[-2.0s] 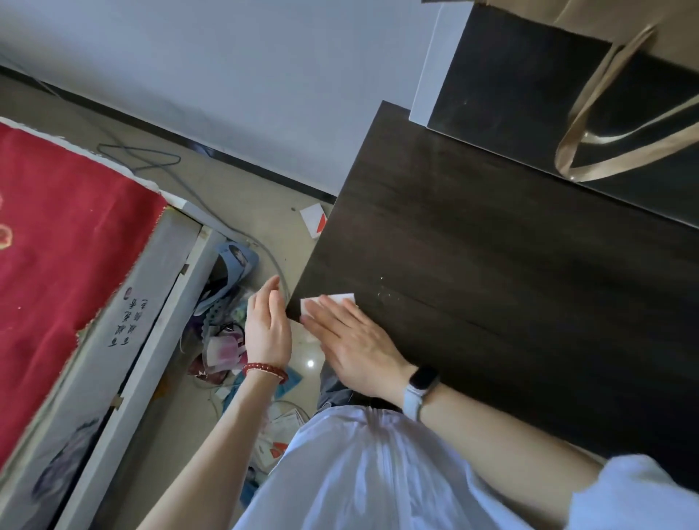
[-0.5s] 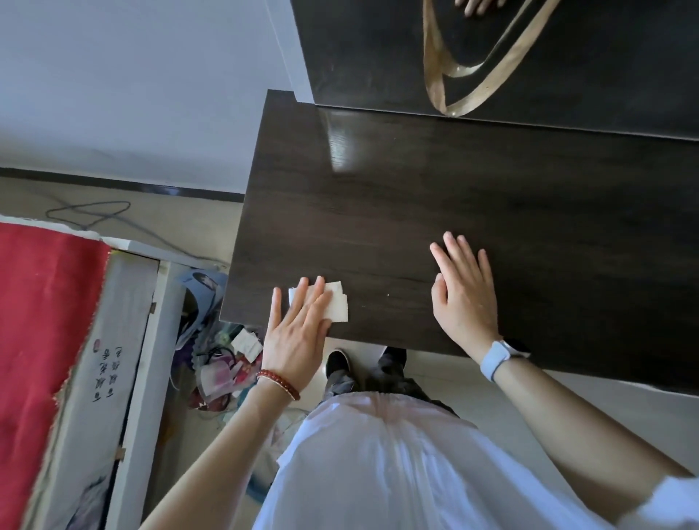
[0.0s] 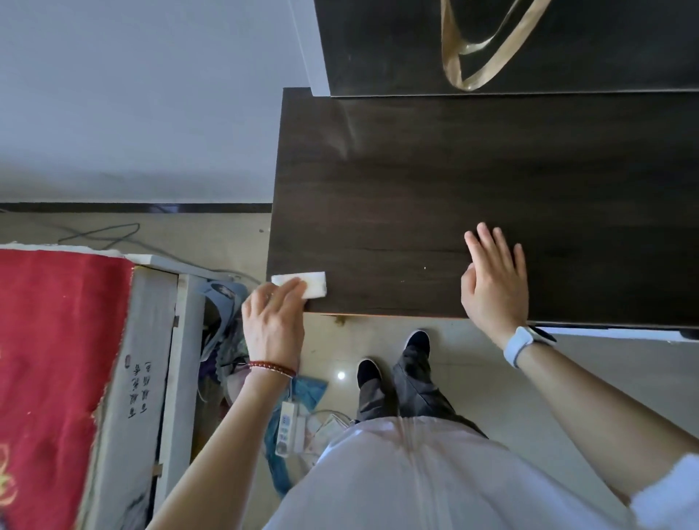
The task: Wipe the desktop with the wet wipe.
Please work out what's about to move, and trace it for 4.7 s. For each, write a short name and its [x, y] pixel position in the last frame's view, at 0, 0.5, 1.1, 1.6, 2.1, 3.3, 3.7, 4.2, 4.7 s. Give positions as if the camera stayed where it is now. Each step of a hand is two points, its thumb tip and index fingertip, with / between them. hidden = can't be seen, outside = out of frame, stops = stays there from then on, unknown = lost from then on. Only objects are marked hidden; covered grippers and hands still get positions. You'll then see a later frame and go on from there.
white wet wipe: [300, 285] [372, 308] [341, 271] [357, 279] [363, 273] [299, 282] [432, 295] [440, 283] [622, 275]
left hand: [296, 298]/[300, 286] [362, 317]/[369, 307] [341, 285]/[338, 274] [349, 283]/[345, 286] [359, 293]/[353, 276] [301, 303]/[292, 281] [429, 320]/[421, 292] [455, 313]/[433, 284] [628, 298]/[631, 264]
right hand: [475, 265]/[470, 236] [477, 265]/[472, 235] [479, 265]/[471, 237] [478, 265]/[469, 237] [478, 266]/[469, 238] [511, 280]/[485, 266] [512, 285]/[490, 262] [513, 284]/[506, 253] [678, 295]/[680, 272]

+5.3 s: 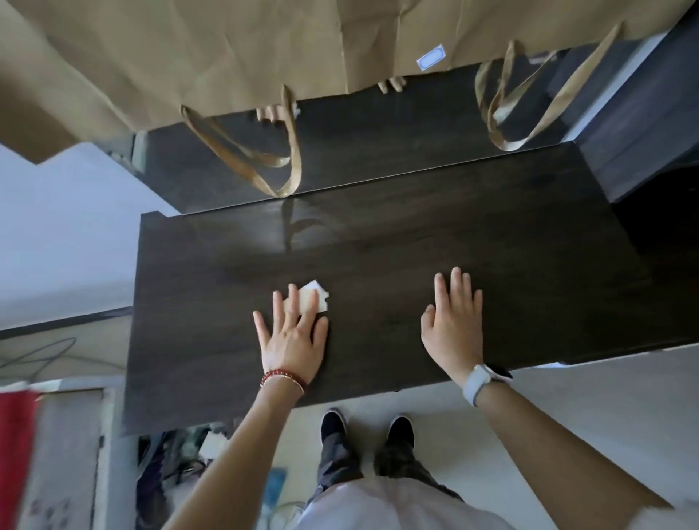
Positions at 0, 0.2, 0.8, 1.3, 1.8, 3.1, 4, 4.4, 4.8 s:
white wet wipe: [311, 297] [315, 340] [341, 255] [201, 253] [174, 225] [235, 393] [329, 364] [499, 367] outside
left hand: [321, 315]/[312, 287] [321, 361]/[325, 326] [155, 324]/[130, 308] [153, 314]/[127, 296] [151, 319]/[130, 297] [148, 404]/[128, 386] [188, 398]/[188, 371] [357, 388]/[349, 350] outside
right hand: [432, 311]/[440, 279] [361, 332]/[350, 305] [333, 285]/[352, 260] [203, 278]/[202, 252] [169, 247]/[169, 226] [255, 422]/[234, 393] [352, 417]/[323, 365] [521, 417]/[491, 367] outside

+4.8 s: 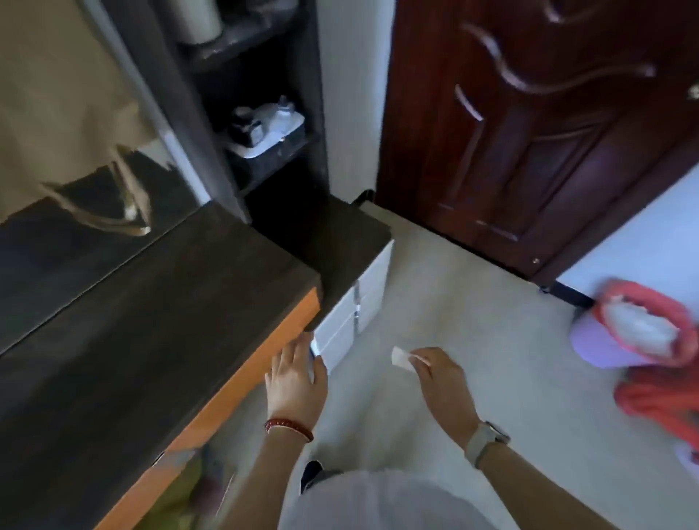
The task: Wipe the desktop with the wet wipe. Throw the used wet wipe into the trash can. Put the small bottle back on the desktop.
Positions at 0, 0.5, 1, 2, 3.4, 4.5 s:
white wet wipe: [405, 358] [589, 277] [679, 245] [680, 299] hidden hidden
left hand: [316, 358]/[311, 336] [590, 276]/[597, 265] [682, 236]/[679, 239] [679, 304]/[680, 289] [351, 231]/[325, 220] [250, 136]/[216, 121]
right hand: [415, 356]/[410, 358] [600, 285]/[606, 273] outside outside [429, 162]/[407, 155] [274, 112]/[271, 100]

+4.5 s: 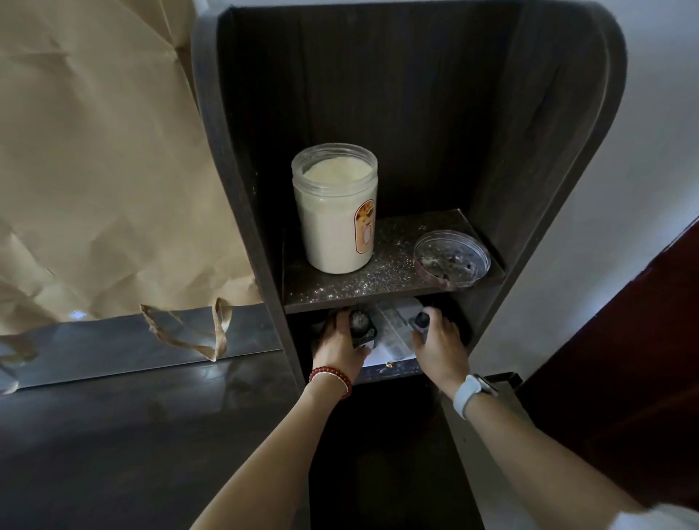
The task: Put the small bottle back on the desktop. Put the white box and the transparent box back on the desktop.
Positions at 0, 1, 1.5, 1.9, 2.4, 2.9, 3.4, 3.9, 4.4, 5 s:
larger dark ink bottle: [360, 327] [114, 479] [49, 466] outside outside outside outside outside stops
small pale glass bottle: [422, 321] [226, 422] [254, 365] [262, 366] stops
left hand: [367, 345]/[347, 306] [161, 484]/[121, 463] [89, 483]/[66, 451] [3, 526]/outside outside outside outside outside [178, 508]/[190, 464] [346, 395]/[354, 364]
right hand: [416, 331]/[424, 312] [235, 432]/[227, 418] [263, 380]/[259, 355] [94, 457]/[93, 434] outside outside outside outside outside/[279, 511] [391, 418]/[408, 395]

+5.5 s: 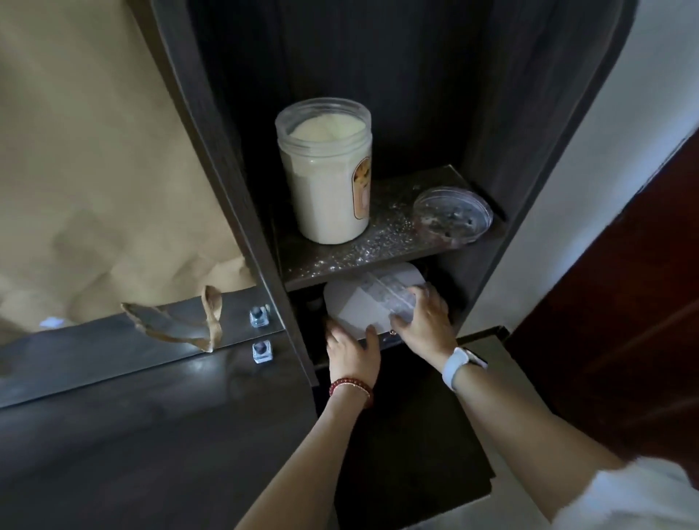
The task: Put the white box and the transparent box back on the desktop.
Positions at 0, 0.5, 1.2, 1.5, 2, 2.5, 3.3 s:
white box with gold clasp: [374, 301] [407, 397] [307, 520] outside [292, 515] [218, 486] [50, 507]
slim transparent box: [390, 295] [439, 389] [397, 450] [391, 433] [384, 436] stops
left hand: [374, 326]/[327, 315] [393, 399]/[349, 390] outside/[226, 520] outside outside/[214, 528] [162, 513]/[148, 487] outside/[3, 500]
right hand: [391, 316]/[409, 293] [440, 430]/[459, 387] [413, 469]/[405, 433] [411, 442]/[398, 411] [382, 431]/[379, 413] [280, 464]/[285, 431] [91, 501]/[121, 464]

